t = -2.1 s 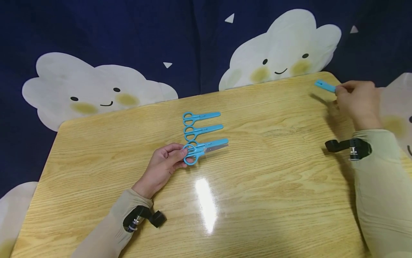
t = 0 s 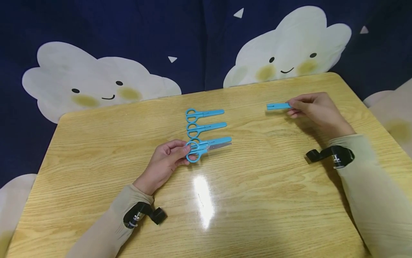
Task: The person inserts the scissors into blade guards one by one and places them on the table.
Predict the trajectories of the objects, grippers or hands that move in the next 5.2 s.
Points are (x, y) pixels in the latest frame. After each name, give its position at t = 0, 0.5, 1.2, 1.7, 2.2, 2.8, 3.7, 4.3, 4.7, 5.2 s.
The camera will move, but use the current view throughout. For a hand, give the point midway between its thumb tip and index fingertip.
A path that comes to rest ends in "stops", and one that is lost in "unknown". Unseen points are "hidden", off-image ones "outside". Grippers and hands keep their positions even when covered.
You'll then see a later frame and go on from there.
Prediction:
blue plastic blade guard: (279, 106) (269, 110) (258, 116) (249, 122) (245, 126) (242, 129) (241, 133) (235, 136) (230, 139) (227, 140)
right hand: (290, 103) (279, 105) (267, 111) (259, 116) (255, 119) (251, 123) (249, 125) (245, 129) (242, 133) (239, 134)

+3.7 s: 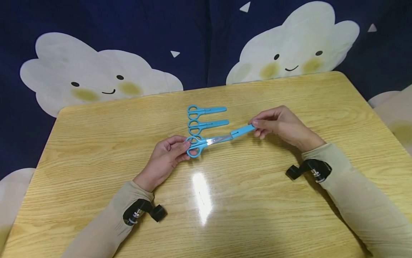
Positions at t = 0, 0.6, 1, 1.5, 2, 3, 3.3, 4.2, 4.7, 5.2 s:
blue plastic blade guard: (243, 131) (238, 134) (233, 137) (230, 139) (228, 139) (226, 141) (224, 142) stops
right hand: (252, 123) (248, 127) (245, 131) (242, 133) (240, 134) (238, 136) (238, 136) (236, 138) stops

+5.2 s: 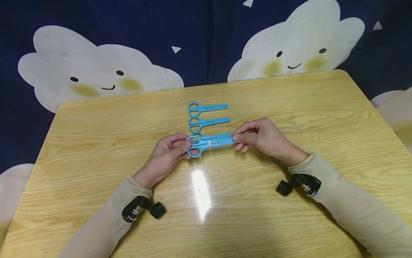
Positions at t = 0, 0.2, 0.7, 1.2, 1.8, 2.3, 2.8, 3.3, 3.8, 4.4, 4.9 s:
blue-handled scissors: (207, 145) (207, 145) (207, 145) (208, 145) (211, 148) (211, 151) (212, 154) stops
blue plastic blade guard: (223, 142) (223, 142) (223, 143) (223, 143) (225, 145) (226, 148) (226, 151) stops
left hand: (193, 143) (194, 143) (194, 143) (195, 144) (197, 146) (198, 149) (198, 153) (199, 155) stops
right hand: (235, 137) (235, 137) (234, 139) (234, 140) (235, 139) (236, 143) (237, 145) (236, 147) stops

